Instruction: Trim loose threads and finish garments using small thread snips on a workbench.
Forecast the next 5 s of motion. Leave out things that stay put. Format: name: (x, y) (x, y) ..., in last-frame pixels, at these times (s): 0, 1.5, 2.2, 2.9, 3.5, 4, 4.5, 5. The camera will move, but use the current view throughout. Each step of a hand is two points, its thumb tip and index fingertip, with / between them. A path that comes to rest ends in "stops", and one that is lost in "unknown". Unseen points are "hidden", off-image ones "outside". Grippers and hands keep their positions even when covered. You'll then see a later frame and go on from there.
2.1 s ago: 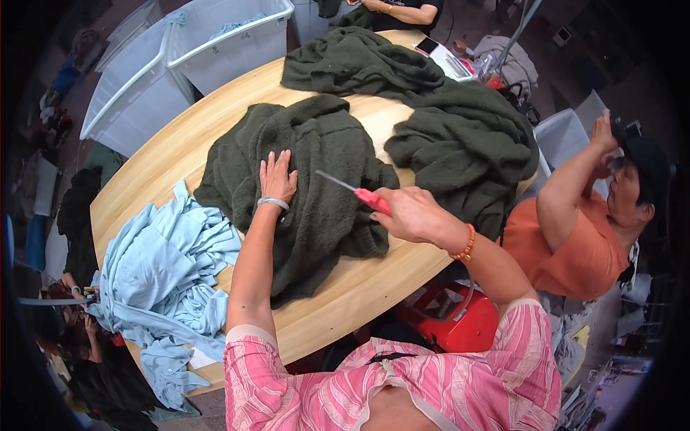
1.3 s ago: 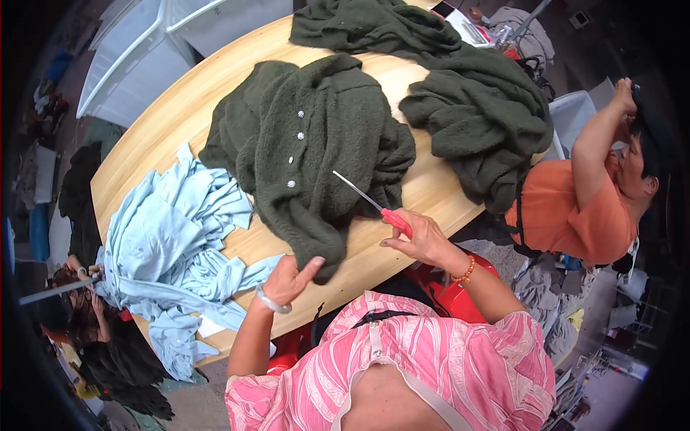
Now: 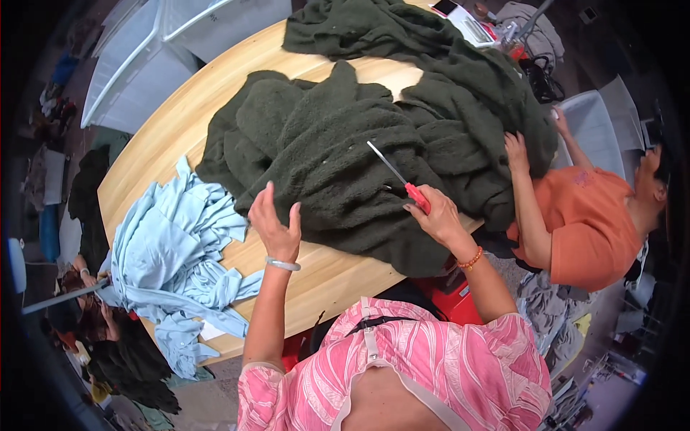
red-handled thread trimming tool: (410, 187) (411, 169) (358, 192) (393, 214) (485, 153) (538, 115) (503, 115) (463, 162)
dark green knit cardigan: (350, 172) (353, 167) (345, 166) (345, 167) (443, 159) (484, 117) (415, 121) (415, 121)
dark green knit cardigan: hidden hidden hidden hidden (327, 218) (331, 142) (325, 154) (315, 164)
left hand: (292, 204)/(261, 184) (333, 109)/(336, 93) (290, 164)/(294, 146) (271, 209)/(252, 195) (454, 295)/(481, 282) (356, 182)/(356, 149) (286, 191)/(277, 195) (367, 217)/(368, 186)
right hand: (409, 205)/(416, 194) (417, 187)/(425, 178) (373, 208)/(383, 200) (402, 234)/(412, 225) (499, 197)/(482, 176) (530, 126)/(541, 117) (503, 134)/(503, 106) (465, 183)/(468, 157)

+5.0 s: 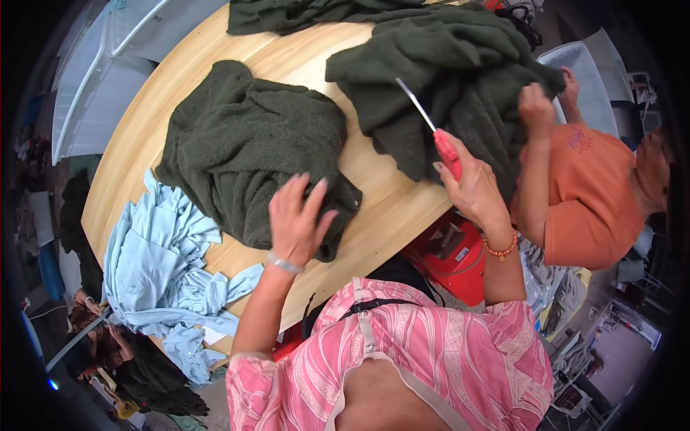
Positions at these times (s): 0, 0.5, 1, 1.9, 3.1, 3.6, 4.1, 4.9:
red-handled thread trimming tool: (440, 140) (392, 178) (321, 163) (274, 247) (253, 222) (250, 230) (244, 233) (249, 229)
dark green knit cardigan: (264, 162) (228, 143) (232, 145) (208, 183) (197, 184) (218, 159) (218, 156) (214, 150)
left hand: (330, 214)/(324, 182) (152, 140)/(130, 144) (265, 191)/(269, 163) (175, 244)/(187, 239) (246, 215)/(235, 201) (204, 214)/(204, 217) (210, 205)/(208, 205) (202, 203)/(205, 194)
right hand: (443, 166)/(445, 133) (397, 196)/(395, 169) (329, 180)/(325, 154) (287, 259)/(273, 241) (263, 237)/(259, 218) (263, 241)/(255, 223) (255, 247)/(258, 229) (261, 241)/(262, 223)

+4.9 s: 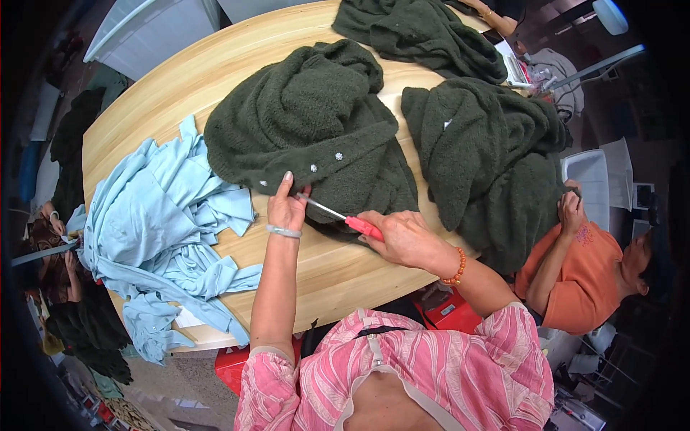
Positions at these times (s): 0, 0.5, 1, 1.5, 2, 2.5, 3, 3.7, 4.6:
red-handled thread trimming tool: (351, 222) (388, 200) (411, 193) (432, 163) (417, 163) (500, 163) (430, 143) (488, 210) (413, 263)
dark green knit cardigan: (305, 127) (311, 121) (318, 117) (341, 158) (336, 161) (403, 149) (435, 159) (418, 173) (412, 181)
left hand: (282, 173)/(281, 166) (330, 147)/(327, 148) (344, 156)/(332, 145) (405, 307)/(400, 294) (270, 119)/(282, 129) (385, 242)/(384, 228) (428, 223)/(412, 202) (366, 224)/(364, 213) (354, 210)/(358, 201)
right hand: (366, 238)/(367, 221) (397, 219)/(397, 199) (419, 215)/(425, 205) (434, 183)/(435, 163) (421, 185)/(422, 165) (496, 181)/(497, 161) (426, 167)/(438, 149) (485, 223)/(494, 206) (423, 280)/(426, 266)

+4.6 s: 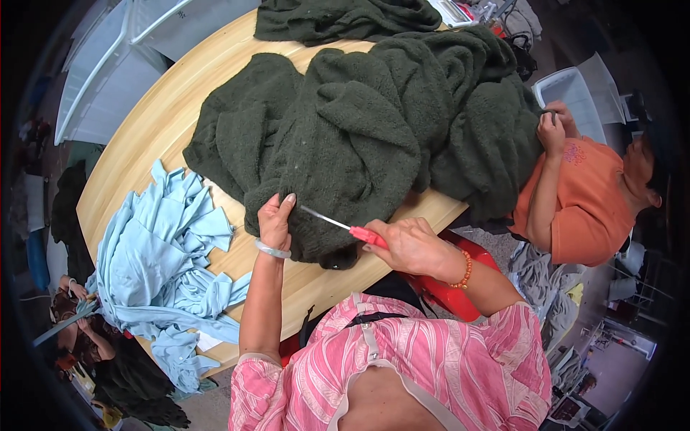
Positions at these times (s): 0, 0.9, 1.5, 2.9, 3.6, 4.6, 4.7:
red-handled thread trimming tool: (356, 232) (375, 191) (396, 176) hidden (542, 127) (387, 206) (387, 206)
dark green knit cardigan: (343, 151) (358, 135) (360, 134) (395, 144) (508, 80) (440, 102) (440, 102)
dark green knit cardigan: (235, 124) (235, 124) (235, 124) (235, 124) (235, 124) (287, 153) (288, 155)
left hand: (293, 196)/(296, 187) (318, 168)/(317, 163) (323, 134)/(321, 136) (391, 249)/(387, 241) (527, 177)/(536, 163) (329, 184)/(325, 168) (329, 186)/(324, 172)
right hand: (370, 247)/(374, 231) (392, 209)/(394, 193) (412, 195)/(411, 180) (401, 252)/(402, 238) (538, 114)/(537, 120) (402, 220)/(399, 203) (402, 221)/(399, 203)

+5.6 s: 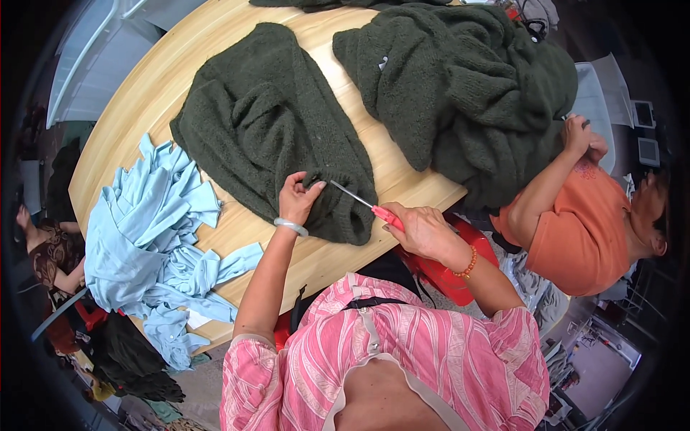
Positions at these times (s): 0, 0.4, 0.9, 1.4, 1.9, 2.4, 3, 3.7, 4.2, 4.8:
red-handled thread trimming tool: (377, 210) (373, 220) (384, 214) (397, 218) (375, 235) (383, 254) (392, 246) (397, 222) (369, 189) (377, 165)
dark green knit cardigan: (275, 131) (276, 134) (277, 136) (277, 143) (283, 140) (280, 144) (288, 139) (300, 140) (293, 137) (295, 134)
left hand: (320, 183)/(308, 172) (327, 163)/(322, 168) (294, 220)/(279, 202) (314, 186)/(320, 172) (330, 231)/(324, 221) (327, 223)/(327, 216) (334, 215)/(335, 183) (338, 231)/(337, 217) (350, 215)/(353, 200) (351, 209)/(353, 192)
right hand: (388, 226)/(391, 210) (387, 233)/(392, 220) (394, 229)/(393, 214) (404, 233)/(404, 216) (388, 252)/(390, 238) (396, 270)/(396, 254) (405, 262)/(408, 247) (409, 238)/(411, 225) (382, 207)/(389, 198) (389, 185)/(393, 173)

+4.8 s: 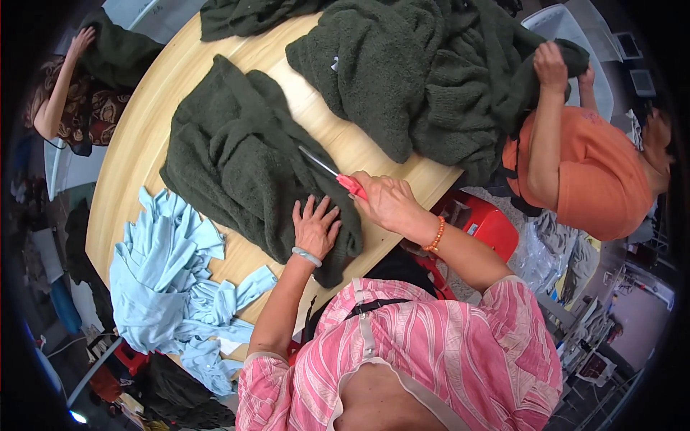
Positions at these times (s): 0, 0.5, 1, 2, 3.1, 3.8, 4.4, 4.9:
red-handled thread trimming tool: (342, 179) (357, 195) (368, 227) (371, 236) (382, 170) (515, 153) (500, 131) hidden
dark green knit cardigan: (259, 167) (258, 155) (248, 161) (246, 170) (255, 165) (382, 86) (439, 73) (439, 73)
left hand: (334, 222)/(333, 205) (316, 184)/(305, 155) (316, 186)/(303, 154) (324, 220)/(316, 200) (281, 217)/(241, 212) (450, 65)/(430, 52) outside outside
right hand: (358, 196)/(361, 182) (369, 209)/(375, 197) (382, 238)/(389, 228) (385, 253)/(393, 241) (386, 190)/(394, 179) (503, 161)/(501, 141) (492, 128)/(491, 126) (476, 105)/(477, 98)

